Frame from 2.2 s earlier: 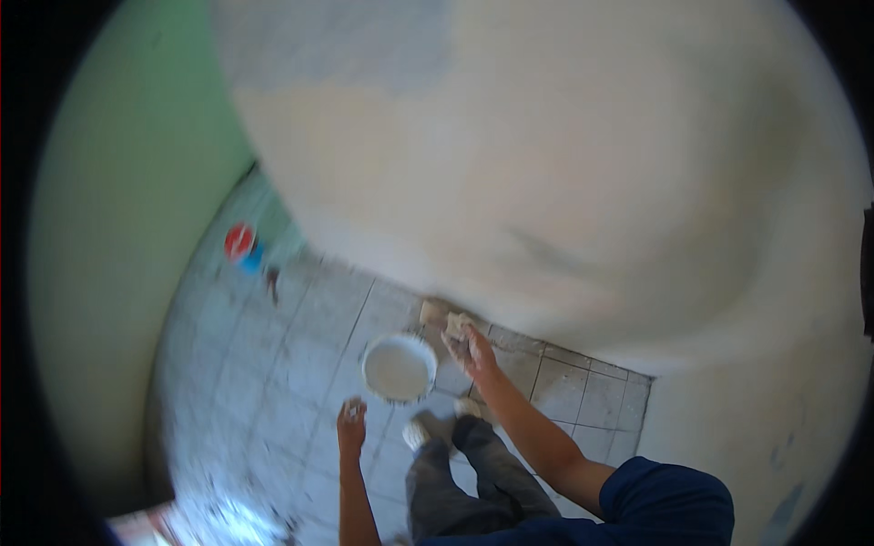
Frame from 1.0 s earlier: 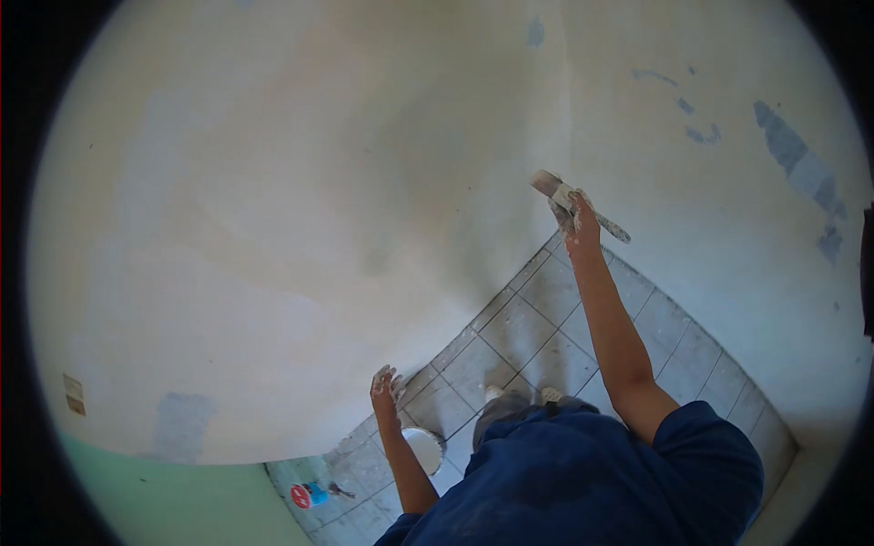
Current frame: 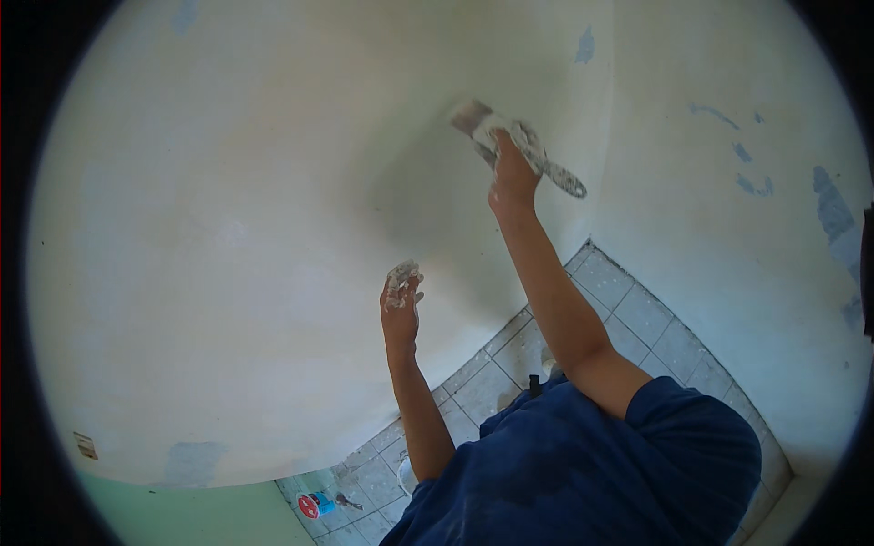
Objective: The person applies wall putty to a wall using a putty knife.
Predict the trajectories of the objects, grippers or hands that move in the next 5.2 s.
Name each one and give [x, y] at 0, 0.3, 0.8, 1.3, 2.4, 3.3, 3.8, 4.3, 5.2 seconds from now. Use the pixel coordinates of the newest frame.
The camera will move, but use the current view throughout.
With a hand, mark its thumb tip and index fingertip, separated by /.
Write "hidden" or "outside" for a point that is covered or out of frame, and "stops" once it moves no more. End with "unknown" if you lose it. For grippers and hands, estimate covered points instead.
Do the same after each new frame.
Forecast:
flat paint-covered brush: [505, 138] [497, 198] [459, 42] [464, 90] [483, 235] [426, 168] [457, 256] [359, 176] [318, 307]
left hand: [415, 275]/[412, 265] [422, 277]/[420, 267] [415, 265]/[414, 257] [406, 261]/[406, 253] [396, 262]/[396, 255] [384, 282]/[384, 277] [366, 291]/[366, 286] [358, 306]/[360, 298] [341, 360]/[342, 353]
right hand: [500, 133]/[514, 123] [486, 193]/[503, 185] [442, 34]/[464, 27] [443, 77]/[464, 70] [467, 221]/[472, 218] [411, 158]/[430, 149] [440, 244]/[447, 241] [346, 185]/[354, 172] [317, 308]/[307, 311]

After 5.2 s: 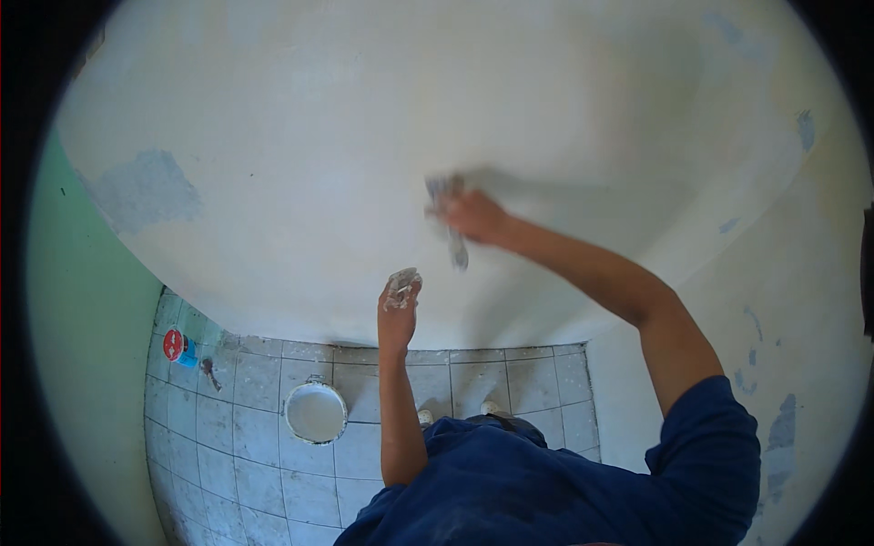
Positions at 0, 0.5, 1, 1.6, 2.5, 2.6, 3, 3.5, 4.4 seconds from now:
flat paint-covered brush: [449, 216] [462, 92] [480, 52] [496, 263] [638, 440] [643, 436] [627, 360] [499, 366] [355, 370]
left hand: [418, 281]/[417, 274] [402, 279]/[401, 271] [388, 288]/[388, 279] [384, 293]/[384, 285] [399, 339]/[403, 341] [387, 356]/[395, 355] [378, 494]/[376, 481] unknown
right hand: [447, 215]/[433, 207] [462, 92]/[445, 67] [462, 45]/[448, 23] [488, 266]/[484, 249] [645, 440]/[646, 439] [651, 434]/[650, 433] [634, 355]/[628, 350] [503, 359]/[497, 354] [348, 372]/[350, 361]

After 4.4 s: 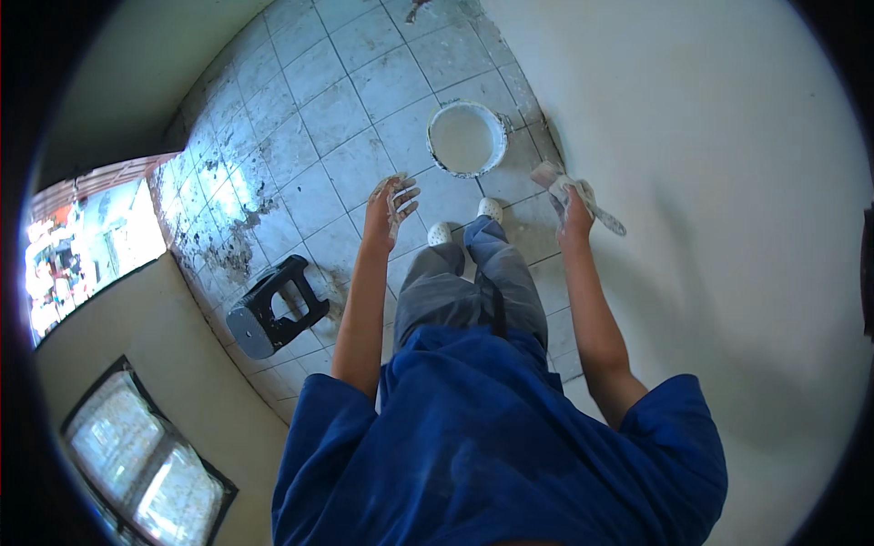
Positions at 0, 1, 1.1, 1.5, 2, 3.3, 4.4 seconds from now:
flat paint-covered brush: [571, 191] [480, 156] [480, 156] [491, 165] [500, 159] [659, 230] [633, 478]
left hand: [394, 181]/[406, 175] [456, 172]/[448, 167] [457, 173]/[450, 168] [456, 177]/[452, 173] [462, 181]/[458, 177] [559, 164]/[562, 164] [696, 386]/[696, 375]
right hand: [567, 185]/[576, 180] [472, 159]/[475, 154] [473, 159]/[475, 154] [491, 157]/[495, 157] [503, 154]/[504, 153] [663, 239]/[670, 231] [631, 485]/[634, 481]

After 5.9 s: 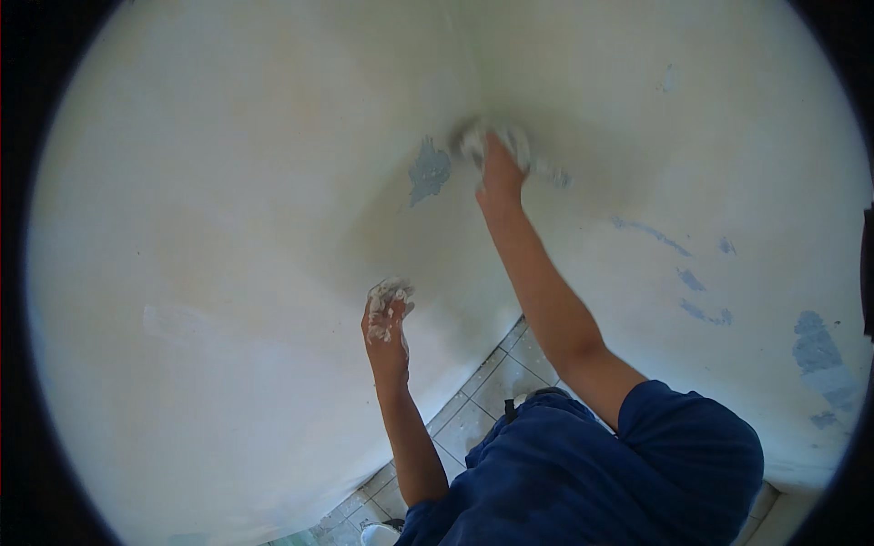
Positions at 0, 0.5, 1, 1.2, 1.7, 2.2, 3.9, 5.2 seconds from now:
flat paint-covered brush: [500, 146] [511, 252] [465, 169] [507, 255] [479, 208] [441, 86] [501, 270] [495, 276]
right hand: [501, 131]/[502, 121] [502, 236]/[504, 228] [451, 167]/[464, 158] [495, 232]/[504, 231] [467, 195]/[480, 186] [429, 88]/[451, 81] [495, 249]/[498, 246] [497, 254]/[492, 252]

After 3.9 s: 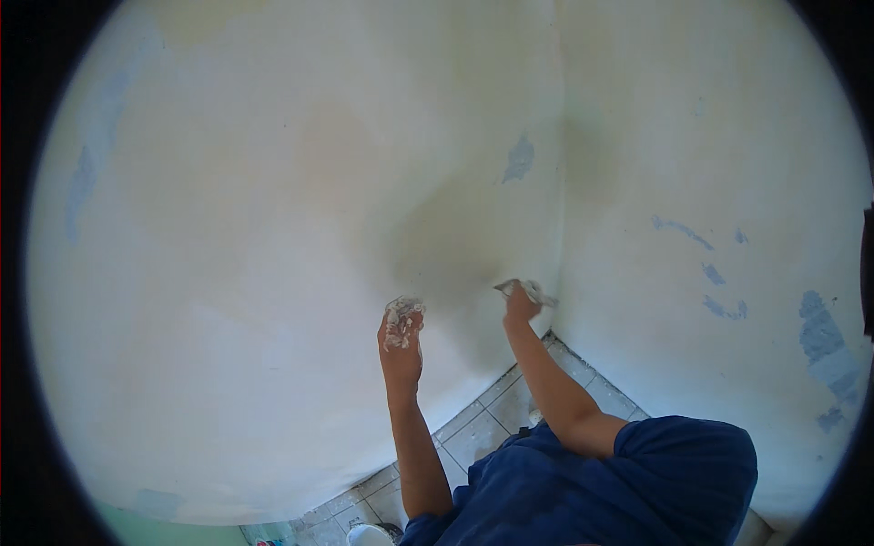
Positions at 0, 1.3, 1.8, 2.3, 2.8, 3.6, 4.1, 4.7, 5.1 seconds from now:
flat paint-covered brush: [523, 289] [517, 295] [482, 142] [532, 261] [466, 304] [356, 412] [327, 478] [294, 508] [302, 524]
left hand: [419, 311]/[417, 300] [415, 316]/[411, 309] [420, 311]/[418, 305] [402, 365]/[400, 359] [396, 519]/[392, 517] outside outside outside outside
right hand: [518, 268]/[521, 264] [520, 273]/[515, 268] [480, 145]/[495, 138] [530, 255]/[534, 251] [465, 294]/[462, 297] [346, 409]/[347, 404] [316, 478]/[318, 465] [285, 510]/[286, 498] [295, 525]/[296, 514]

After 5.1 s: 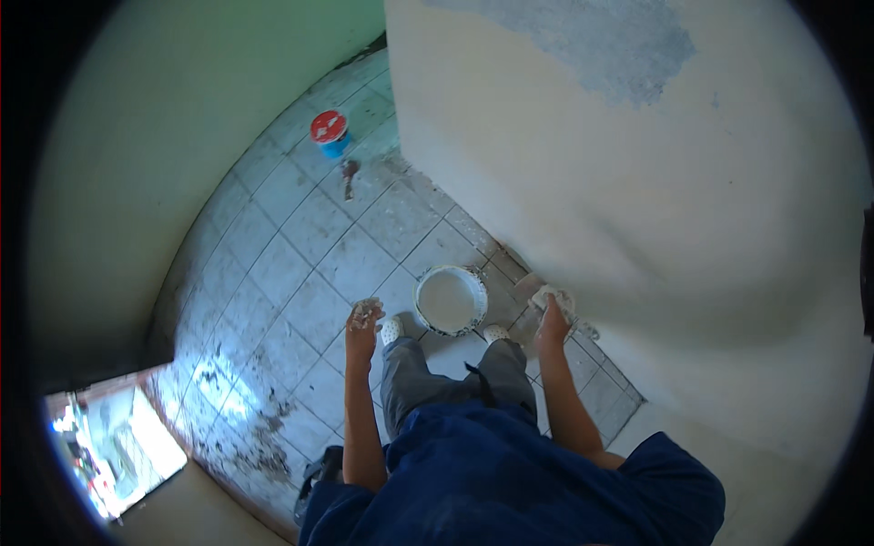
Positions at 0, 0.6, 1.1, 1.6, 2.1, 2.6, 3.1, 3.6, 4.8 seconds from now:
flat paint-covered brush: [552, 300] [485, 317] [460, 311] [479, 300] [503, 265] [470, 260] [450, 222] [544, 147] [462, 178]
left hand: [375, 311]/[378, 304] [424, 306]/[418, 298] [428, 322]/[423, 312] [402, 287]/[401, 278] [363, 161]/[368, 154] [386, 132]/[396, 127] [401, 152]/[413, 146] [386, 142]/[398, 140] [382, 132]/[395, 129]
right hand: [548, 294]/[557, 288] [478, 314]/[488, 314] [451, 313]/[456, 307] [481, 294]/[483, 293] [510, 265]/[513, 263] [473, 251]/[482, 258] [454, 215]/[463, 223] [532, 141]/[549, 147] [470, 169]/[477, 179]

